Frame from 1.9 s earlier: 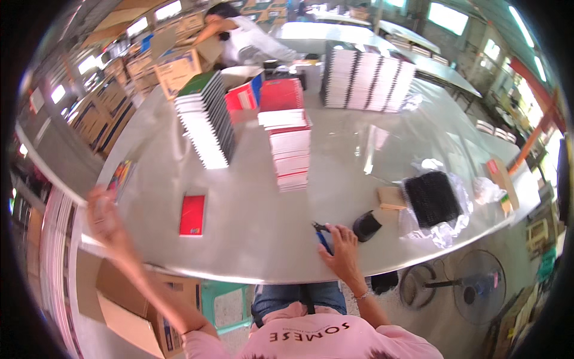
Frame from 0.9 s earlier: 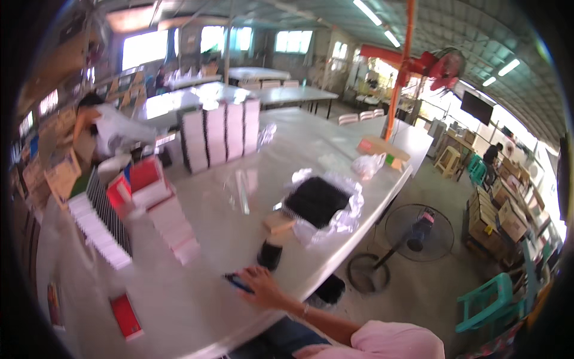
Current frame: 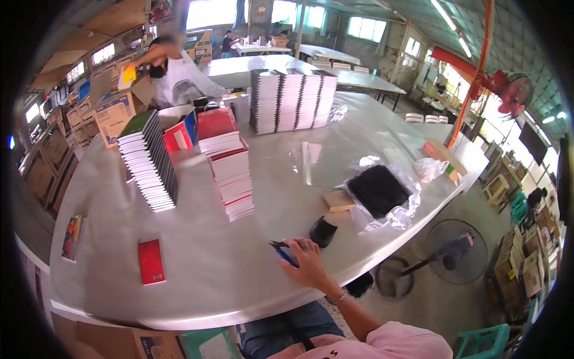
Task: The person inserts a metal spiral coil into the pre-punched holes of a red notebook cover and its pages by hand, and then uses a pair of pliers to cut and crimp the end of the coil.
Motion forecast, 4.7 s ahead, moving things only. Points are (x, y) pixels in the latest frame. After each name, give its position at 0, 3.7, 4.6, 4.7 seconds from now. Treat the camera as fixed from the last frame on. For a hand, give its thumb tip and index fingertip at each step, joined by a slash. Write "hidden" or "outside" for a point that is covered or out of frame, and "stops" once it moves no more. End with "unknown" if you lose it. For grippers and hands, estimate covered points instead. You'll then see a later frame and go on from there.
red notebook: (216, 122) (216, 122) (231, 107) (226, 109)
right hand: (284, 261)/(286, 240) (270, 89)/(257, 79) (237, 111)/(239, 105) (244, 119)/(241, 99)

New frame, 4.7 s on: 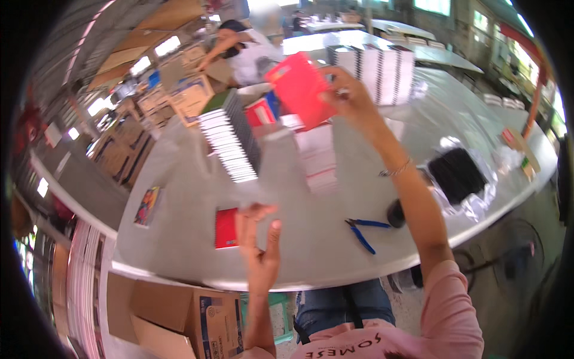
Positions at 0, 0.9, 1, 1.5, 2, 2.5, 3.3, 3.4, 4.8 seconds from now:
red notebook: (300, 88) (297, 243) (297, 243) (294, 242) (303, 240) stops
black spiral coil: hidden hidden hidden (397, 170) (343, 228) (339, 233) (338, 227) (336, 228) (349, 222)
left hand: (274, 221)/(268, 209) (298, 244)/(300, 236) (308, 245)/(302, 237) (318, 241)/(299, 235) (326, 239)/(312, 233) (327, 239)/(312, 233) (317, 236)/(311, 230) (316, 236)/(311, 230) (310, 236)/(290, 231)
right hand: (319, 97)/(314, 78) (457, 182)/(460, 179) (458, 178)/(461, 178) (430, 167)/(425, 162) (337, 233)/(337, 226) (335, 231)/(333, 227) (332, 229)/(333, 224) (331, 232)/(333, 226) (327, 230)/(325, 219)

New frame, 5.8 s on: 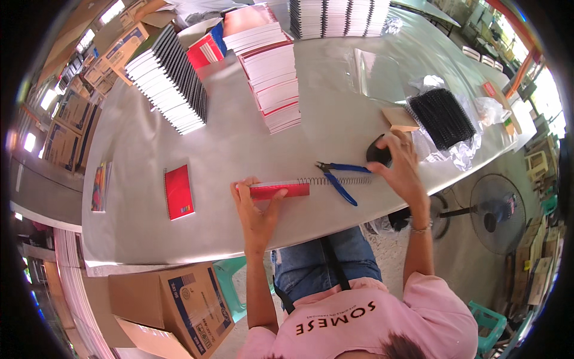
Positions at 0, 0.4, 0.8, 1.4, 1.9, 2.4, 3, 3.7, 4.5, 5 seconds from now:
blue-handled pliers: (338, 177) (338, 177) (338, 177) (338, 177) (338, 177) (338, 177) (338, 177) (338, 177) (338, 177) (373, 167)
black curved tool: (378, 153) (368, 146) (307, 188) (299, 204) (301, 190) (302, 208) (292, 199) (284, 215) (284, 174) (284, 174)
red notebook: (274, 190) (269, 197) (266, 206) (256, 207) (264, 220) (256, 221) (251, 219) (242, 219) (265, 213) (268, 217)
black spiral coil: (334, 181) (331, 201) (320, 215) (311, 215) (302, 215) (296, 230) (290, 226) (307, 235) (274, 196) (277, 197)
left hand: (285, 191)/(257, 182) (292, 199)/(257, 183) (290, 204)/(255, 187) (287, 204)/(249, 183) (286, 210)/(249, 188) (287, 213)/(250, 183) (284, 211)/(249, 186) (278, 208)/(253, 189) (278, 195)/(254, 185) (264, 196)/(259, 190)
right hand: (374, 161)/(382, 140) (377, 169)/(374, 155) (321, 205)/(325, 195) (321, 224)/(317, 205) (310, 204)/(313, 194) (330, 209)/(323, 204) (309, 211)/(310, 200) (307, 223)/(304, 211) (326, 166)/(334, 141) (362, 172)/(370, 145)

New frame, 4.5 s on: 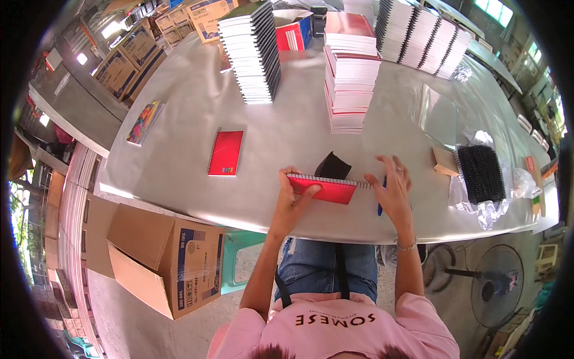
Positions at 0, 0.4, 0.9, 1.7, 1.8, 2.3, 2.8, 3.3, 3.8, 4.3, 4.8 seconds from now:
blue-handled pliers: (382, 193) (409, 193) (311, 217) (388, 194) (411, 185) stops
red notebook: (322, 189) (327, 190) (328, 191) (298, 193) (273, 180) (234, 150) (226, 154) stops
red notebook: (348, 24) (348, 24) (348, 24) (348, 24) (348, 24) (348, 24) (348, 24) (348, 24) (350, 25) (353, 25) (352, 155)
black spiral coil: (330, 180) (335, 180) (334, 180) (302, 177) (278, 165) (250, 154) (241, 158) stops
left hand: (318, 188)/(299, 172) (306, 185)/(303, 178) (302, 192)/(303, 183) (272, 187)/(275, 176) (246, 161)/(255, 152) (239, 162)/(242, 140) (219, 177)/(222, 154) (219, 175)/(217, 160) (220, 175)/(216, 158) (309, 95)/(310, 62) (326, 144)/(338, 136)
right hand: (368, 179)/(382, 159) (398, 195)/(413, 173) (312, 226)/(308, 202) (381, 197)/(380, 182) (401, 187)/(402, 171) (409, 188)/(411, 171) (408, 153)/(406, 142) (405, 49)/(395, 46) (365, 26)/(374, 44) (372, 24)/(373, 32) (436, 144)/(437, 128)

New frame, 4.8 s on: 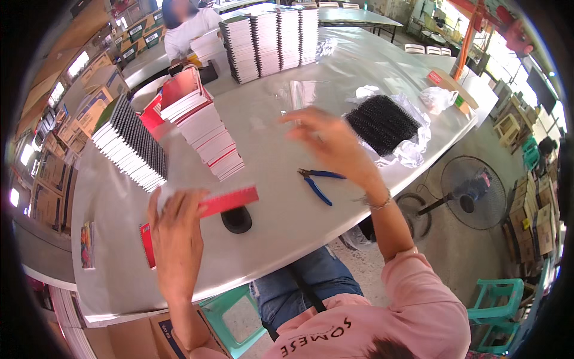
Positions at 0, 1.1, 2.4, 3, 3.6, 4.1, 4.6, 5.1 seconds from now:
red notebook: (220, 203) (234, 242) stops
black spiral coil: hidden (318, 160) (269, 222) (279, 213) (280, 213) (282, 215) (278, 214) (281, 224)
left hand: (198, 205)/(203, 193) (267, 230)/(239, 232) (265, 230)/(241, 230) (259, 232)/(241, 227) (246, 234)/(222, 232) stops
right hand: (303, 138)/(296, 123) (325, 160)/(322, 153) (271, 226)/(269, 219) (262, 223)/(263, 219) (256, 224)/(253, 218) (257, 228)/(250, 219) (255, 230)/(247, 219) (255, 235)/(255, 224)

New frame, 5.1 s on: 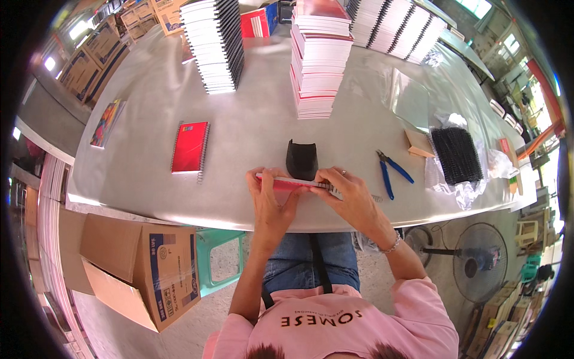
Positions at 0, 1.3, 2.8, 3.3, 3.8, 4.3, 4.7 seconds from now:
black curved tool: (301, 160) (302, 160) (319, 179) (316, 179) (308, 181) (307, 174) (318, 149)
black spiral coil: (347, 192) (338, 195) (323, 202) (312, 197) (304, 194) (300, 191) (304, 173)
left hand: (302, 189)/(284, 173) (286, 191)/(266, 174) (292, 196)/(262, 160) (293, 197)/(266, 158) (292, 195)/(269, 158) (294, 199)/(273, 161) (290, 182)/(272, 160)
right hand: (315, 190)/(320, 179) (309, 180)/(308, 159) (322, 189)/(319, 179) (318, 187)/(318, 175) (314, 186)/(311, 176) (308, 188)/(307, 176) (334, 158)/(347, 133)

